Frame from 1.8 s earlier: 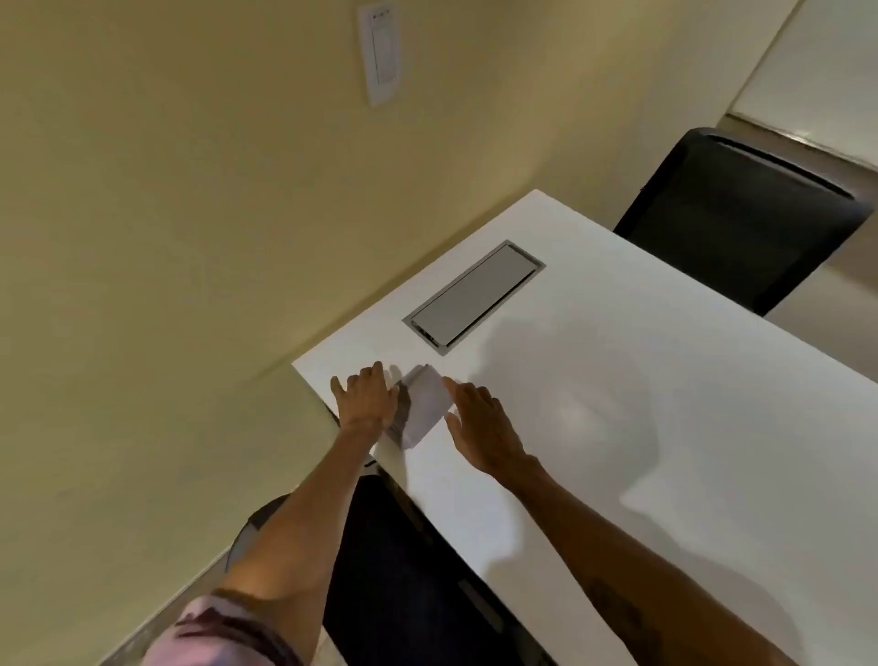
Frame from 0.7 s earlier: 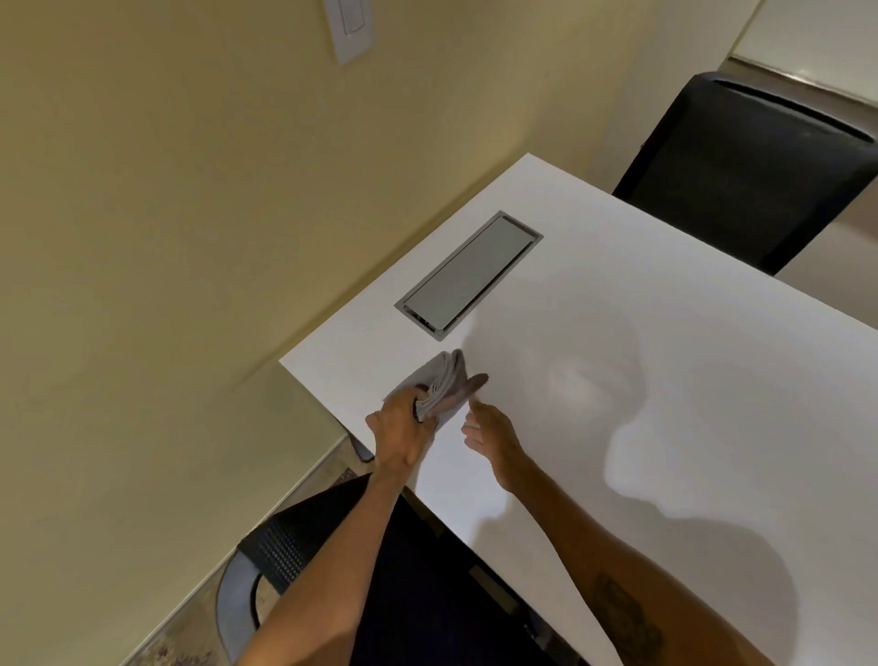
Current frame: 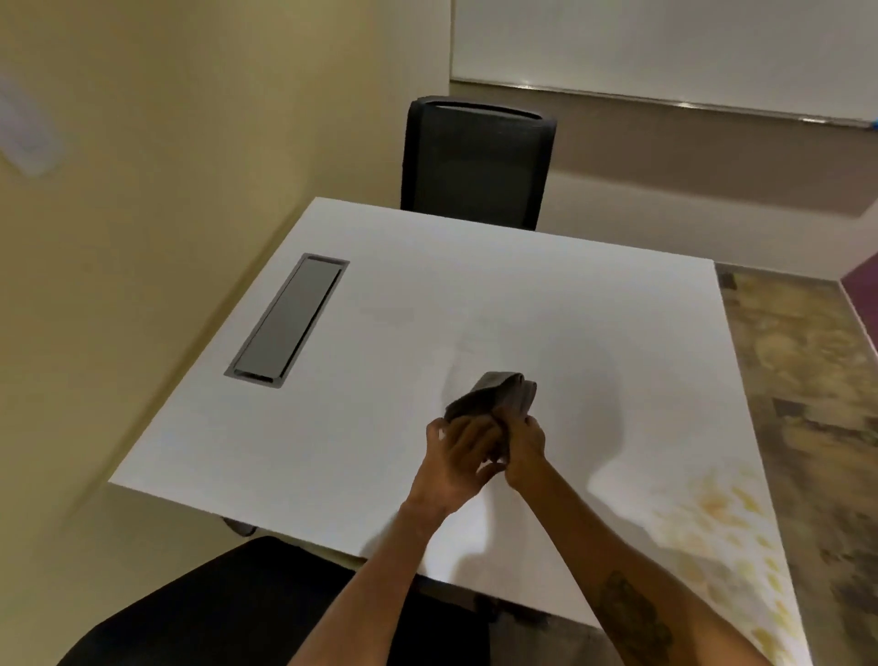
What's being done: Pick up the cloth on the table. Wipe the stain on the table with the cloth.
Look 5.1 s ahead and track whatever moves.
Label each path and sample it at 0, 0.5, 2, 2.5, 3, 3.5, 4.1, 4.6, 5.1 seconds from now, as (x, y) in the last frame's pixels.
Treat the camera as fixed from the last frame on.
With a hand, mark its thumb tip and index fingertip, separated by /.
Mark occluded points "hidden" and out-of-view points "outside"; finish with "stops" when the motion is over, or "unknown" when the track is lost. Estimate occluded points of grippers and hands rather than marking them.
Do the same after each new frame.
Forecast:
folded gray cloth: (494, 400) (714, 501) (822, 641) outside (864, 644) (827, 521) (776, 461) (775, 518) (788, 622)
left hand: (502, 458)/(496, 438) (700, 553)/(684, 531) (635, 507)/(622, 471) (633, 496)/(618, 467) (641, 499)/(624, 461) (638, 501)/(623, 460) (636, 497)/(622, 458) (633, 495)/(620, 459) (640, 501)/(625, 466)
right hand: (498, 409)/(499, 413) (702, 489)/(677, 485) (776, 621)/(822, 640) (842, 654)/(845, 650) (829, 624)/(831, 641) (803, 510)/(796, 516) (755, 447)/(773, 439) (742, 514)/(748, 480) (754, 610)/(757, 575)

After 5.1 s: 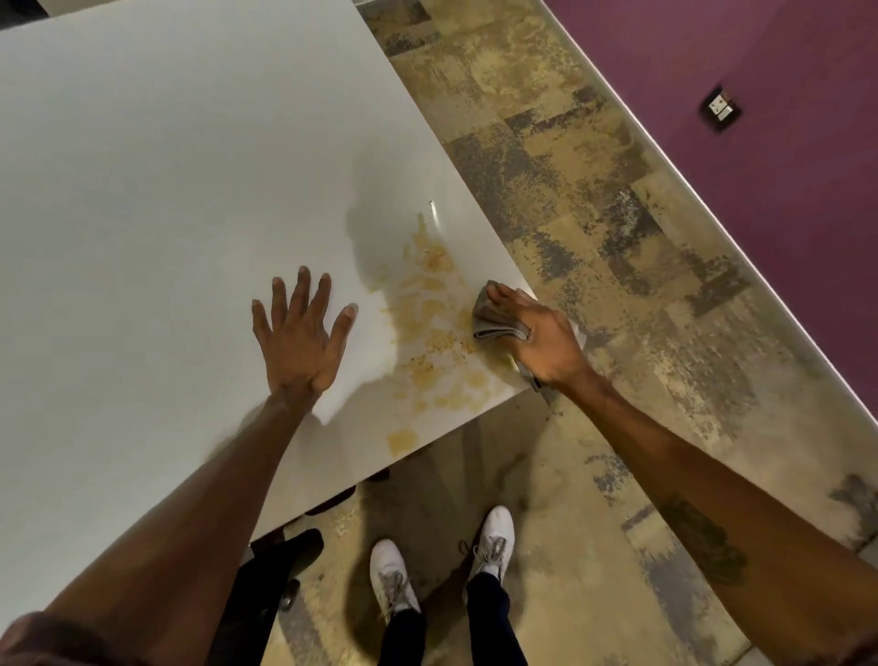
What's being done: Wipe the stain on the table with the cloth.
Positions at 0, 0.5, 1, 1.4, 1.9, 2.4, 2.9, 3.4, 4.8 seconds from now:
folded gray cloth: (510, 327) (494, 315) (448, 215) (425, 218) (444, 322) (443, 376) (420, 286) (376, 263) (401, 467)
left hand: (347, 310)/(323, 281) (337, 311)/(316, 280) (326, 308)/(306, 275) (323, 307)/(306, 274) (322, 309)/(309, 276) (316, 328)/(310, 295) (313, 322)/(301, 287) (302, 324)/(292, 287) (342, 333)/(332, 295)
right hand: (498, 332)/(488, 297) (476, 291)/(507, 279) (426, 200)/(446, 176) (410, 214)/(405, 183) (417, 334)/(411, 300) (416, 371)/(446, 335) (395, 265)/(419, 249) (351, 260)/(352, 227) (393, 483)/(353, 485)

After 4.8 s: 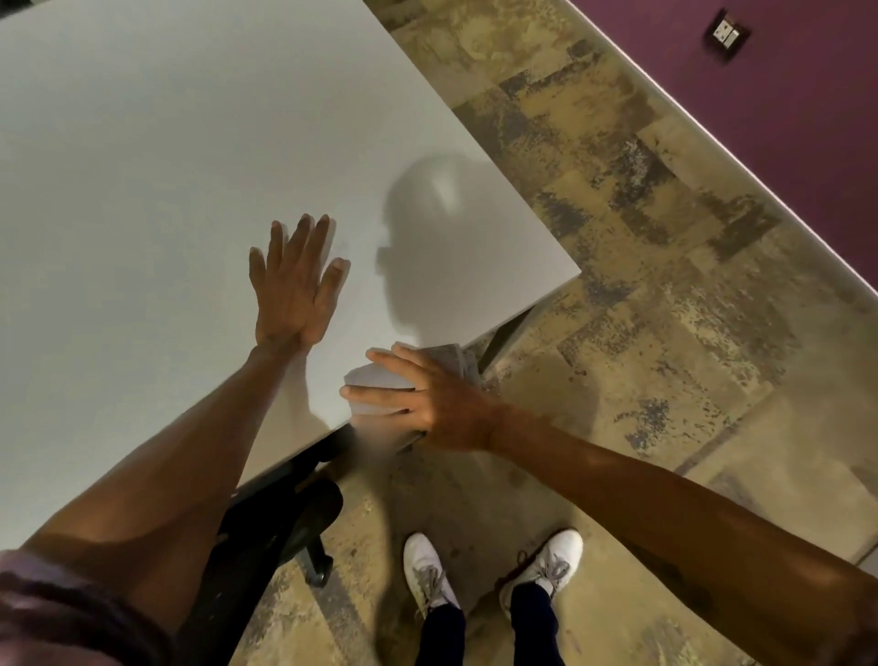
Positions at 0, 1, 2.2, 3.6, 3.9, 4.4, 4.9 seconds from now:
folded gray cloth: (405, 391) (569, 297) (492, 424) (527, 174) (505, 150) (456, 63) (395, 76)
left hand: (332, 259)/(320, 225) (417, 227)/(396, 198) (424, 227)/(392, 195) (420, 227)/(389, 192) (421, 233)/(387, 195) (420, 232)/(385, 195) (416, 219)/(374, 181)
right hand: (398, 409)/(356, 410) (560, 302)/(530, 304) (484, 401)/(483, 376) (525, 161)/(531, 167) (502, 135)/(505, 135) (457, 54)/(459, 50) (388, 56)/(378, 31)

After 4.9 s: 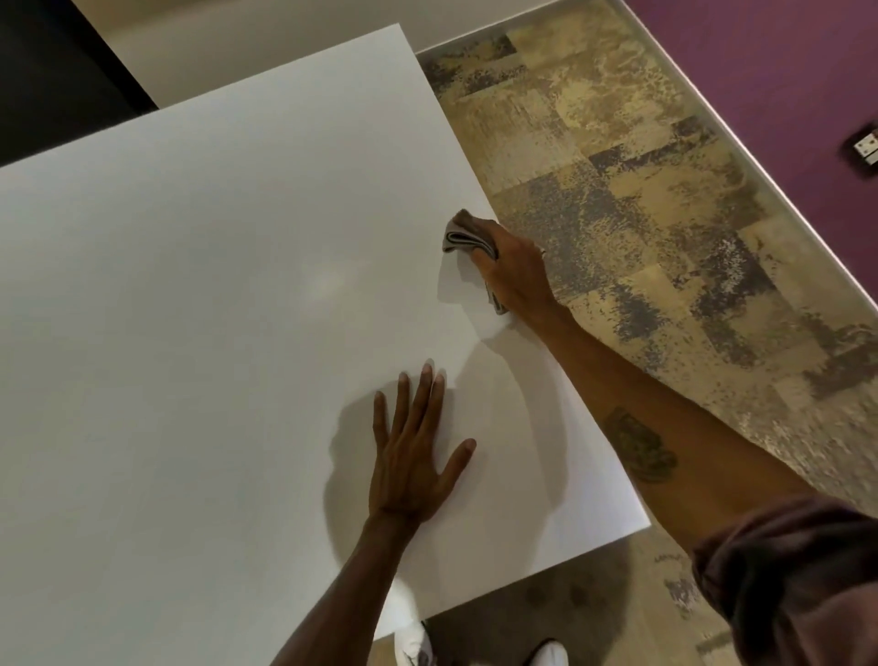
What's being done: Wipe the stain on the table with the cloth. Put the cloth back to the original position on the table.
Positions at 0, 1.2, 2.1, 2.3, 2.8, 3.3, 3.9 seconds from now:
folded gray cloth: (476, 255) (353, 567) (103, 642) outside outside outside outside
left hand: (472, 438)/(435, 376) (293, 492)/(298, 455) (0, 655)/(16, 644) outside outside outside outside
right hand: (473, 245)/(467, 215) (322, 584)/(321, 529) (22, 630)/(104, 591) outside/(25, 604) outside outside outside

